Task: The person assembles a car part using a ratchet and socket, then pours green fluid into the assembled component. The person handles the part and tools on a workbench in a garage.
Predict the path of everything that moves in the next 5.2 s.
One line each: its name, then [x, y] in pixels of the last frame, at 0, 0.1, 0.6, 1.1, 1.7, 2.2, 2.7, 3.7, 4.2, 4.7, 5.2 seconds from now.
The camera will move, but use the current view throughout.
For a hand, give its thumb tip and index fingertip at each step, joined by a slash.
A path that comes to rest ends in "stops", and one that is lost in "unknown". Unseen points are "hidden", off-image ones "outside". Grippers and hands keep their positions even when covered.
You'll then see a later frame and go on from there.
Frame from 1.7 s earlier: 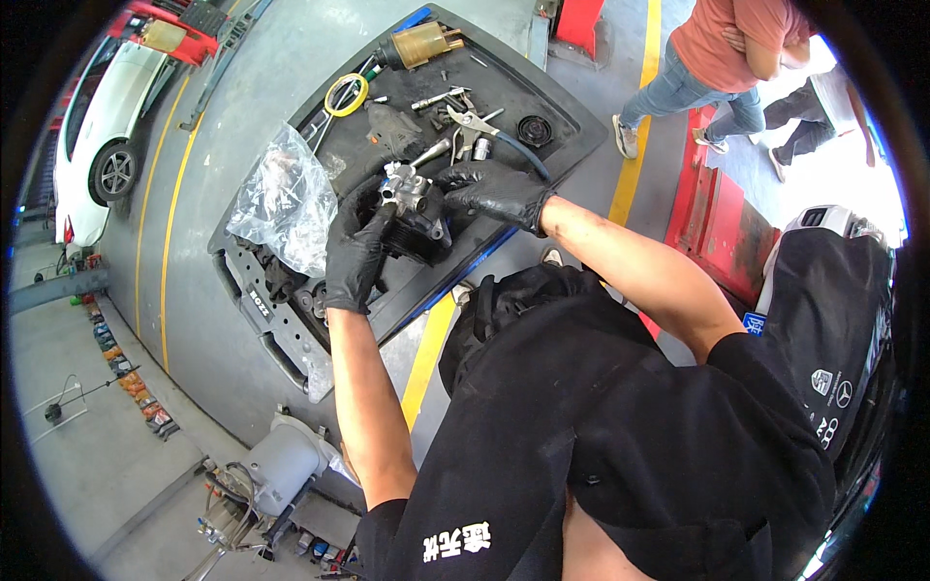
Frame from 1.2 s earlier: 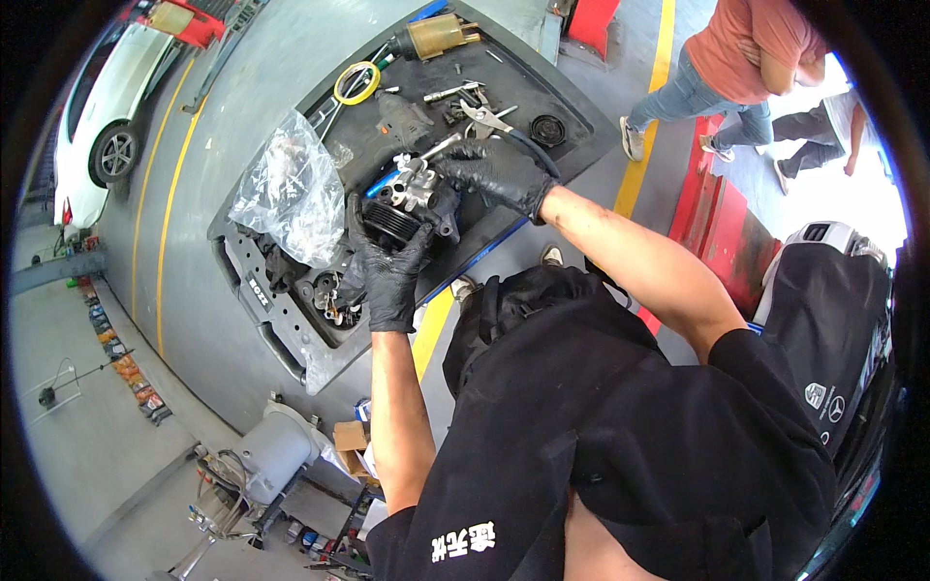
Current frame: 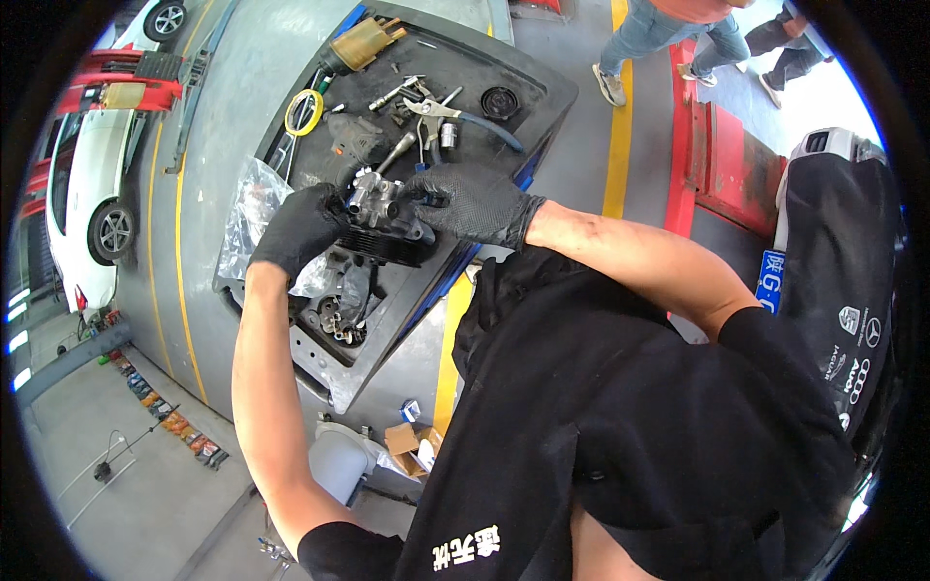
silver power steering pump with black pulley: [384, 216] [382, 217] [382, 218] [383, 219] [366, 218] [379, 224] [373, 222] [369, 242] [375, 250] [378, 225] [382, 223]
small black port cap: hidden hidden hidden hidden [338, 201] [333, 153] [321, 152] [330, 239] [333, 235] [335, 212] hidden
left hand: [346, 213]/[335, 209] [352, 220]/[336, 214] [352, 222]/[335, 220] [345, 214]/[342, 208] [339, 199]/[342, 192] [329, 156]/[334, 152] [314, 162]/[323, 161] [329, 250]/[330, 242] [332, 249]/[327, 237] [329, 225]/[324, 217] [342, 224]/[336, 215]
right hand: [418, 214]/[409, 194] [414, 221]/[406, 201] [410, 220]/[407, 201] [398, 210]/[391, 182] [377, 245]/[363, 172] [409, 273]/[401, 183] [395, 259]/[391, 179] [404, 286]/[377, 200] [396, 284]/[373, 207] [397, 250]/[389, 184] [390, 248]/[380, 183]

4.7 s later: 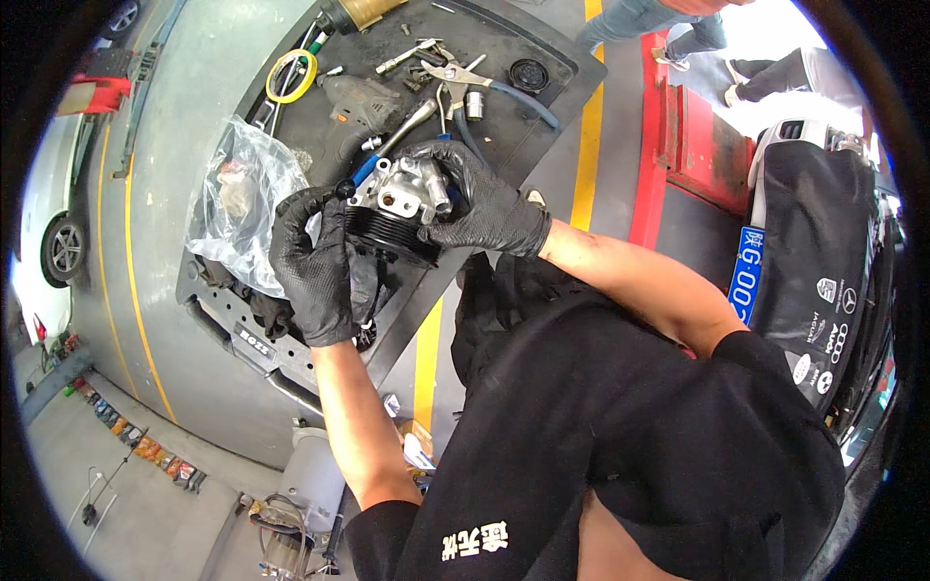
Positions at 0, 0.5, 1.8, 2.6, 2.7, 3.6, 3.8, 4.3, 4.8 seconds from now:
silver power steering pump with black pulley: [400, 205] [404, 202] [407, 195] [399, 204] [394, 206] [391, 202] [394, 214] [385, 198] [374, 208]
left hand: [337, 206]/[331, 196] [363, 203]/[356, 191] [365, 234]/[383, 200] [368, 205]/[358, 199] [365, 205]/[357, 200] [376, 203]/[381, 154] [386, 204]/[409, 167] [364, 173]/[354, 161] [359, 208]/[349, 197]
right hand: [422, 234]/[413, 156] [415, 232]/[400, 154] [418, 222]/[396, 155] [416, 220]/[396, 153] [416, 219]/[395, 154] [420, 220]/[418, 168] [426, 255]/[430, 216] [400, 226]/[416, 152] [406, 250]/[356, 164]

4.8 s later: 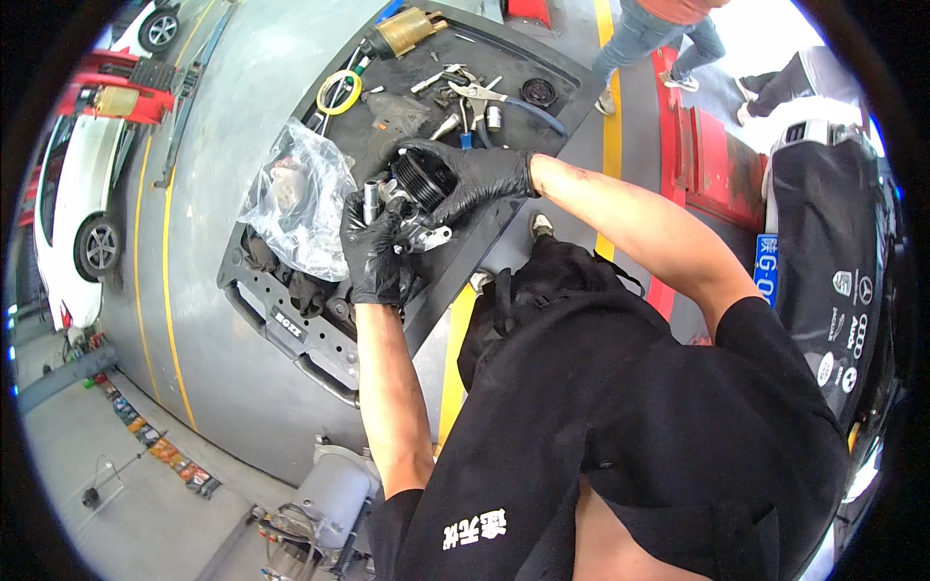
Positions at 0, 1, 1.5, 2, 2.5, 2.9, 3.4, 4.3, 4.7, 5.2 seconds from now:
silver power steering pump with black pulley: [410, 196] [403, 238] [413, 228] [420, 236] [415, 223] stops
left hand: [397, 197]/[389, 188] [395, 251]/[376, 246] [404, 243]/[387, 232] [397, 235]/[385, 216] [396, 231]/[383, 207] [396, 228]/[383, 204] [391, 225]/[379, 207] [393, 228]/[380, 202] stops
right hand: [436, 229]/[397, 159] [435, 275]/[395, 186] [434, 260]/[404, 167] [462, 270]/[397, 198] [439, 254]/[406, 169] [447, 254]/[406, 172] [443, 253]/[399, 169] [447, 255]/[398, 173] [449, 259]/[400, 168] [454, 260]/[397, 172]

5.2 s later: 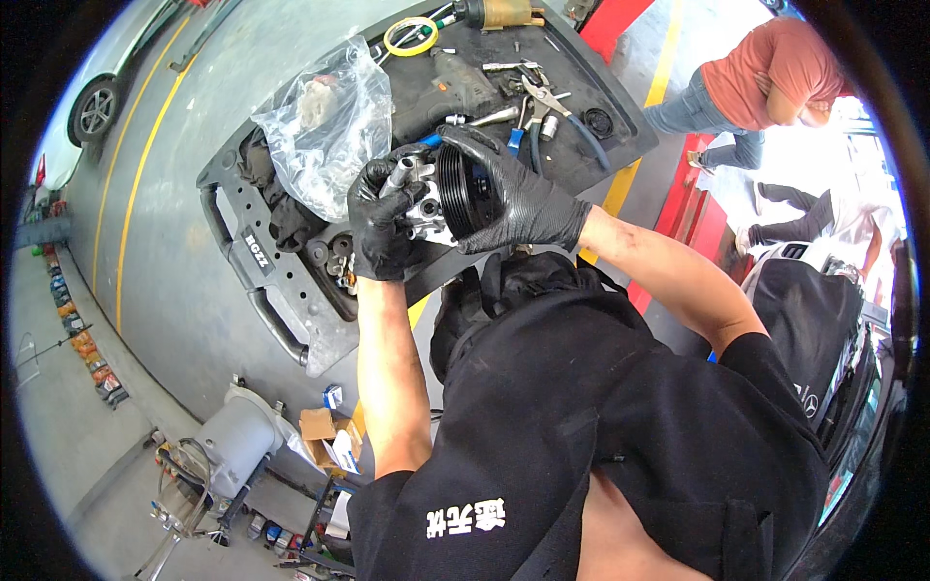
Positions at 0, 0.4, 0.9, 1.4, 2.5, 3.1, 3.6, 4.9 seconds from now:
left hand: [416, 183]/[416, 155] [420, 189]/[415, 161] [425, 195]/[413, 174] [430, 197]/[409, 179] [424, 184]/[421, 160] [428, 158]/[427, 140] [421, 159]/[427, 139] [440, 192]/[427, 180]
right hand: [465, 244]/[450, 134] [457, 227]/[448, 132] [461, 231]/[458, 136] [467, 247]/[452, 140] [461, 215]/[454, 134] [475, 180]/[451, 174] [448, 167]/[436, 152] [493, 147]/[508, 141]

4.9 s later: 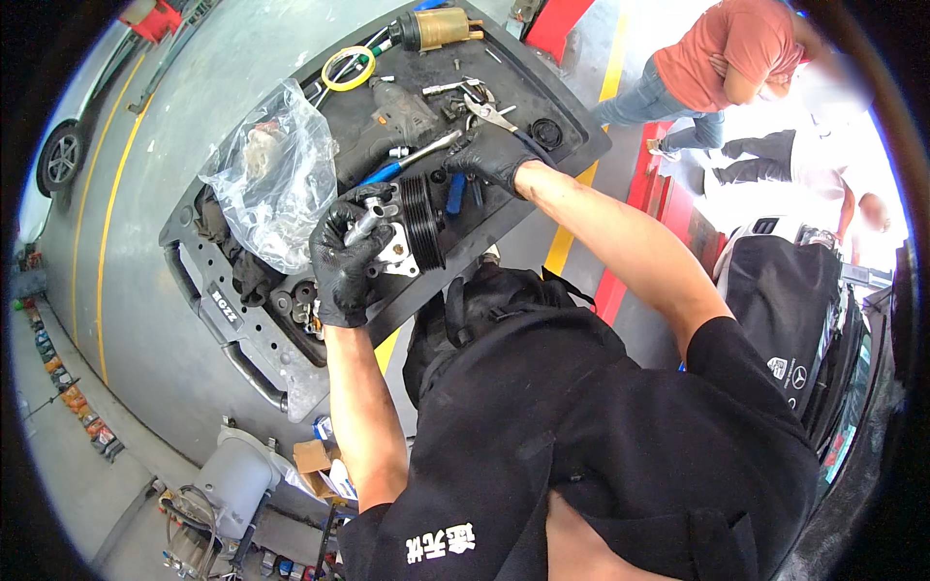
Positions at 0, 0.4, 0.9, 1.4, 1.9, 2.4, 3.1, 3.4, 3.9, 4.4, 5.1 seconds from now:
right hand: [441, 172]/[458, 163] [442, 163]/[453, 153] [433, 271]/[396, 169] [437, 275]/[404, 170] [433, 268]/[404, 169] [432, 269]/[406, 165] [432, 271]/[407, 165] [420, 248]/[408, 161] [427, 264]/[409, 156] [434, 270]/[408, 169] [433, 269]/[407, 165]

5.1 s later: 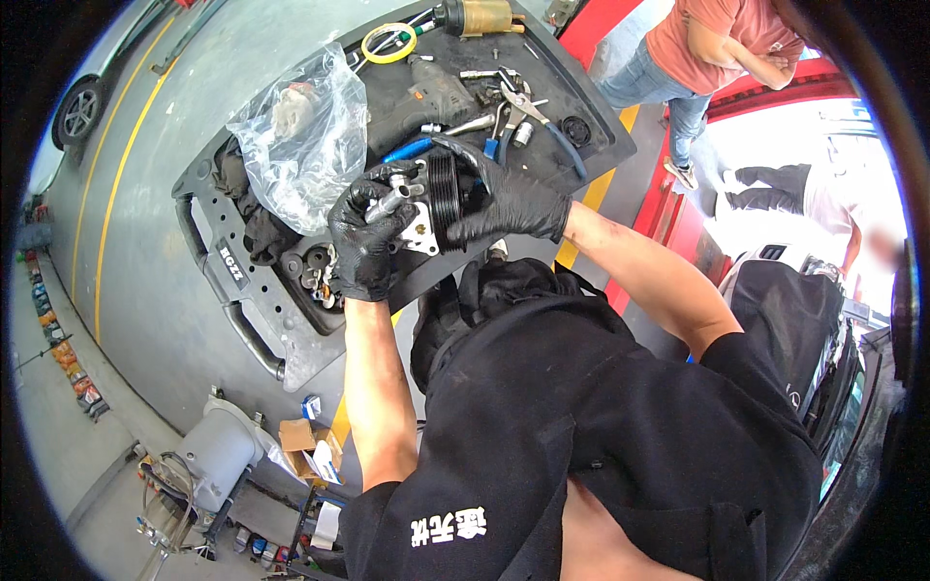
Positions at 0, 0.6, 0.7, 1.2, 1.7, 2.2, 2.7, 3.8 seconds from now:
silver power steering pump with black pulley: [423, 203] [421, 207] [423, 204] [424, 199] [420, 203] [410, 196] [424, 207] [431, 165]
left hand: [414, 208]/[398, 198] [411, 215]/[395, 204] [412, 211]/[395, 202] [413, 199]/[403, 177] [340, 236]/[330, 199] [343, 220]/[336, 202] [393, 214]/[380, 196] [381, 175]/[373, 140]
right hand: [455, 246]/[438, 142] [450, 257]/[436, 148] [449, 243]/[436, 144] [443, 240]/[437, 146] [443, 244]/[436, 139] [442, 231]/[426, 139] [450, 254]/[425, 150] [450, 209]/[467, 115]

